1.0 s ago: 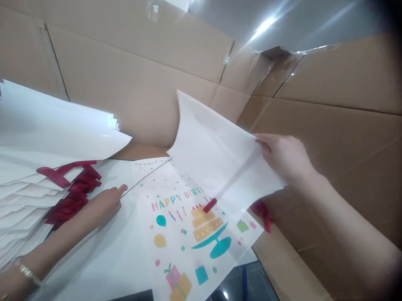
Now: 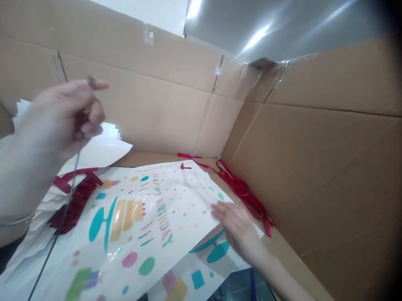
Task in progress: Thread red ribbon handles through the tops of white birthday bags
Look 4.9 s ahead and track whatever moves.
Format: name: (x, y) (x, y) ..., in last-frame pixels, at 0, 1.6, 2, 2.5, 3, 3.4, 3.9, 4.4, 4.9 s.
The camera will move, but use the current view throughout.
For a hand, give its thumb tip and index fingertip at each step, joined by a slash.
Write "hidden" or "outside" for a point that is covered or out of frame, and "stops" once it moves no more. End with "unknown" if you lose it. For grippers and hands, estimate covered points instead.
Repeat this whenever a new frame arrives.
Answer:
long metal threading needle: (66, 209) (177, 202) (158, 214) (116, 238) (90, 254) (114, 283) (171, 234) (174, 232) (170, 232)
red ribbon: (190, 157) hidden (196, 166) (193, 209) (207, 215) (159, 236) (141, 212) stops
left hand: (83, 96)/(101, 90) (176, 205)/(178, 212) (181, 185)/(180, 182) (153, 196)/(145, 203) (140, 212)/(137, 216) (162, 218)/(163, 226) (175, 235)/(167, 232) (175, 237)/(169, 237) (172, 235)/(167, 235)

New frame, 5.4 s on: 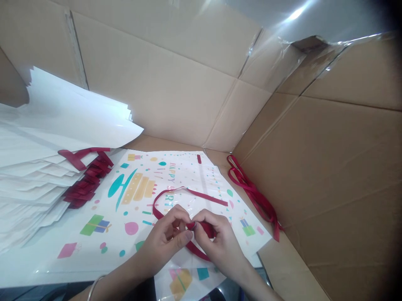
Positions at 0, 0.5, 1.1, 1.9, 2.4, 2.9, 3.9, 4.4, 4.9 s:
white birthday bag: (146, 207) (146, 207) (146, 207) (146, 207) (146, 207) (146, 207) (165, 188) stops
long metal threading needle: (179, 226) (173, 225) (209, 233) (273, 298) outside hidden hidden hidden hidden
red ribbon: (156, 207) (208, 230) (155, 231) (175, 215) (174, 241) hidden (229, 266) (228, 262) (232, 264)
left hand: (190, 231)/(190, 227) (176, 204)/(173, 209) (174, 160)/(166, 159) (188, 256)/(175, 263) outside outside (227, 259)/(240, 252) (226, 268)/(240, 253) (223, 266)/(243, 252)
right hand: (194, 226)/(192, 234) (169, 259)/(174, 229) (203, 232)/(186, 210) (218, 270)/(203, 254) outside unknown

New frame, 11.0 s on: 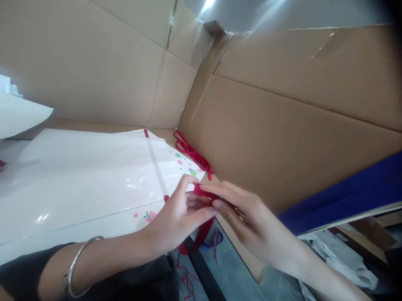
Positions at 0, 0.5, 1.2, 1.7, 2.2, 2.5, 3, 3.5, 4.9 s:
white birthday bag: (91, 180) (91, 180) (91, 180) (100, 170) (97, 173) (98, 171) (97, 176) (99, 177) (107, 184)
long metal threading needle: hidden hidden (193, 210) (184, 206) (182, 209) (181, 213) (181, 214) (182, 214) (180, 211)
red ribbon: (200, 234) (179, 226) (171, 218) (156, 220) (161, 222) (163, 221) (165, 219) (170, 222) (176, 222)
left hand: (218, 210)/(203, 191) (194, 206)/(196, 202) (175, 205)/(170, 213) (171, 202)/(172, 187) (172, 203)/(173, 186) (172, 202)/(173, 185) (164, 212)/(164, 211) (173, 206)/(173, 209) (182, 216)/(180, 220)
right hand: (218, 203)/(197, 189) (203, 204)/(200, 208) (196, 212)/(186, 213) (181, 203)/(174, 203) (182, 214)/(181, 208) (185, 221)/(183, 219) (182, 220)/(182, 218) (181, 218)/(182, 217) (183, 217)/(178, 200)

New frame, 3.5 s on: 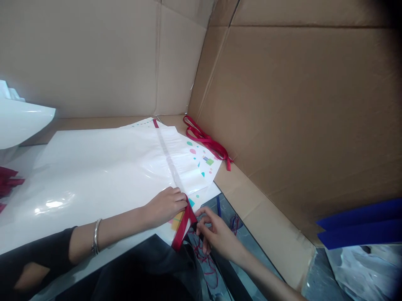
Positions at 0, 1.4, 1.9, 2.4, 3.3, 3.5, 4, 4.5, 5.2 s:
white birthday bag: (104, 180) (112, 187) (110, 185) (107, 186) (104, 184) (105, 185) (108, 170) (110, 170) (110, 175)
long metal threading needle: (197, 217) (194, 212) (204, 223) (198, 213) (204, 217) (211, 224) (202, 210) (208, 214) (209, 221)
red ribbon: (184, 224) (190, 225) (190, 222) (187, 222) (204, 218) (202, 216) (195, 213) (196, 216) (201, 211)
left hand: (185, 207)/(186, 208) (196, 220)/(195, 223) (192, 216)/(187, 225) (193, 212)/(195, 218) (193, 212)/(198, 213) (192, 211)/(197, 212) (191, 193)/(193, 197) (192, 195)/(190, 198) (192, 190)/(191, 190)
right hand: (195, 222)/(196, 219) (198, 219)/(191, 198) (213, 243)/(209, 233) (184, 245)/(187, 232) (213, 232)/(212, 235) (213, 231)/(212, 235) (221, 233)/(207, 226) (214, 224)/(210, 215) (214, 234)/(209, 228)

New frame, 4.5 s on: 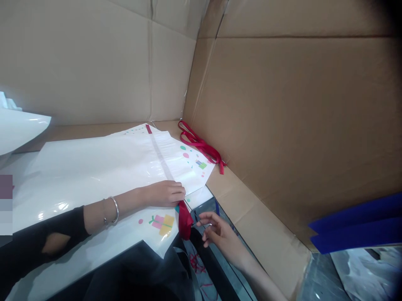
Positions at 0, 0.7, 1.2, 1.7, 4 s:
white birthday bag: (100, 176) (101, 180) (96, 180) (95, 182) (102, 182)
long metal threading needle: (197, 219) (199, 226) (193, 215) hidden (197, 228)
red ribbon: (185, 221) (191, 215) (188, 218) (190, 214) (184, 217)
left hand: (182, 200)/(180, 203) (183, 194)/(182, 194) (188, 202)/(195, 193) (188, 200)/(194, 193) (172, 216)/(173, 217)
right hand: (201, 229)/(199, 220) (203, 240)/(199, 234) (196, 217)/(192, 224) (194, 219)/(186, 217) (210, 241)/(202, 233)

